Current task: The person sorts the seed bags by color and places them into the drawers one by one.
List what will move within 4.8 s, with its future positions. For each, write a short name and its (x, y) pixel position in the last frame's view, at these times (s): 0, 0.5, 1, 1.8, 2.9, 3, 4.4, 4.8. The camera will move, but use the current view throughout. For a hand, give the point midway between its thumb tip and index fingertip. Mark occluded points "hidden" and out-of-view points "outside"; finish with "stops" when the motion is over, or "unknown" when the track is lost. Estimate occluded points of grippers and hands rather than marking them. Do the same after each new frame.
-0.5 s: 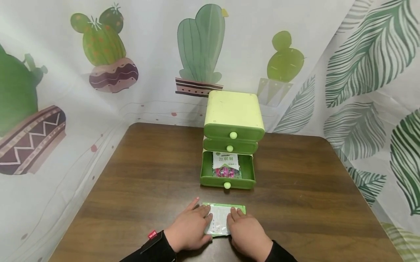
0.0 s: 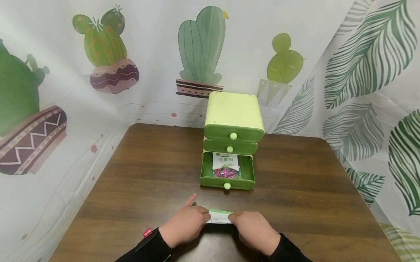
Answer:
green and white seed packet with pink flowers: (220, 217) (222, 215) (226, 207) (223, 217) (222, 207) (223, 204) (225, 167) (223, 166)
left hand: (202, 223) (211, 204) (217, 214) (215, 209) (216, 205) (214, 202) (174, 158) unknown
right hand: (233, 225) (235, 217) (230, 206) (225, 215) (228, 209) (230, 207) (233, 164) (225, 168)

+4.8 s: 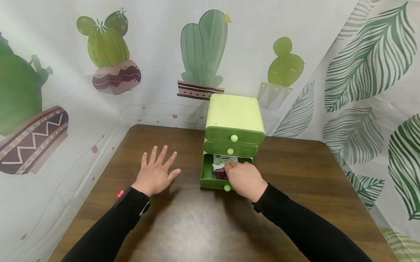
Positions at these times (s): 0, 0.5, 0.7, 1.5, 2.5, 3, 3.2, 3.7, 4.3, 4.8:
green and white seed packet with pink flowers: (223, 167) (223, 168) (222, 168) (222, 167) (232, 162) stops
right hand: (226, 170) (227, 173) (225, 174) (222, 172) (225, 168) (224, 193) (223, 195) (223, 192) (224, 187) (222, 180)

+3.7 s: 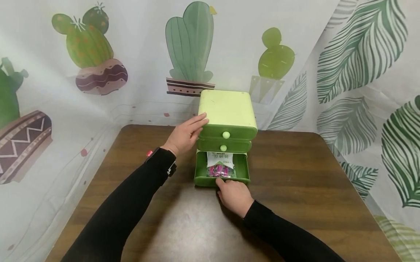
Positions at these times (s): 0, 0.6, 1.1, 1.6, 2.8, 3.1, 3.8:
green plastic drawer with round knob: (222, 171) (222, 170) (221, 166) (221, 162) (221, 158) (222, 157) hidden
right hand: (217, 190) (217, 185) (215, 178) (216, 171) (216, 163) (215, 163) unknown

